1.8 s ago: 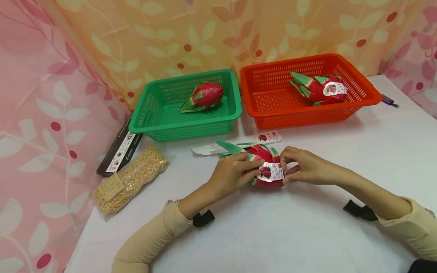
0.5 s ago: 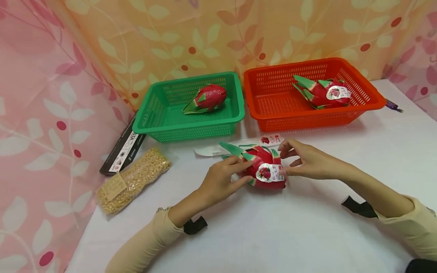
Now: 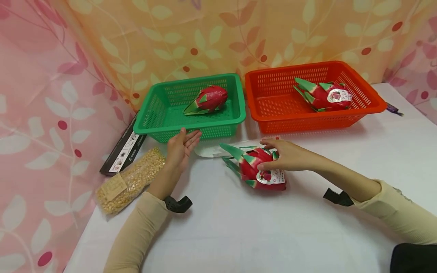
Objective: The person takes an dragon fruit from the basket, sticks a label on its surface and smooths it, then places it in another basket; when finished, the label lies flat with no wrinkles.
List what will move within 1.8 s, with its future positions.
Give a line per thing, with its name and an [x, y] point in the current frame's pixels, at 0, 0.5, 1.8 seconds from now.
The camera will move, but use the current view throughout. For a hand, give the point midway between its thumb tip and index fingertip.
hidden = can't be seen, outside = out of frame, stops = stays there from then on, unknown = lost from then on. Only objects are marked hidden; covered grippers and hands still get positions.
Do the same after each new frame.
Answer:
red dragon fruit: [259, 168] [260, 168] [297, 81]
right hand: [259, 155] [254, 160] [286, 66]

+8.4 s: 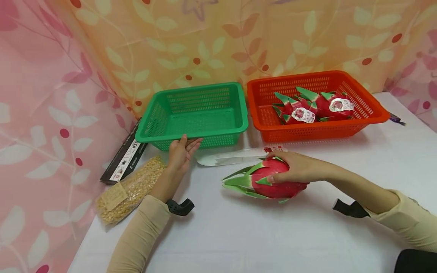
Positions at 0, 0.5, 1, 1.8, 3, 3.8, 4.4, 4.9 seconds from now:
red dragon fruit: [271, 180] [268, 194] stops
white printed fruit label: [273, 149] [273, 149] [273, 149] [273, 156] [271, 150] [270, 150] [277, 139] [277, 142]
white label backing strip: [240, 156] [240, 156] [240, 156] [252, 158] [248, 155] [247, 156] [250, 153] [247, 159]
left hand: [187, 135] [187, 134] [200, 138] [246, 157] [253, 147] [252, 145] [250, 147] [257, 149]
right hand: [267, 170] [264, 185] [277, 159] [271, 156] [263, 146] [266, 145] [279, 130] [275, 131]

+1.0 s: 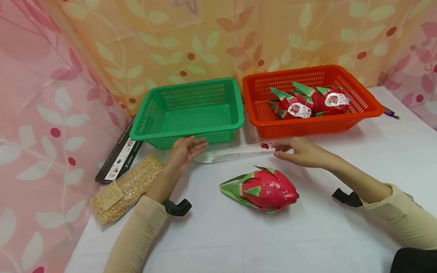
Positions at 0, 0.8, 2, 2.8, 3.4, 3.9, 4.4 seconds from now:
white printed fruit label: [270, 146] [270, 152] [267, 146] [266, 146] [273, 135] [273, 138] [272, 144]
white label backing strip: [238, 152] [248, 154] [245, 152] [244, 153] [247, 149] [244, 155] [242, 159]
left hand: [196, 135] [242, 153] [250, 143] [249, 142] [246, 143] [253, 145] [255, 136]
right hand: [273, 154] [267, 151] [260, 142] [262, 141] [275, 126] [272, 127] [268, 134]

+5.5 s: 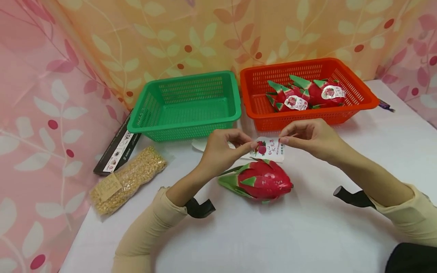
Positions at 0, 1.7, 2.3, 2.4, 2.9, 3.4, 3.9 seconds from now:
white printed fruit label: [268, 149] [276, 180] [273, 181] [274, 180] [275, 180] [273, 180] [267, 178]
left hand: [255, 147] [268, 183] [260, 186] [259, 186] [262, 183] [241, 168] [190, 126]
right hand: [279, 141] [277, 180] [284, 175] [286, 175] [285, 176] [286, 169] [250, 174]

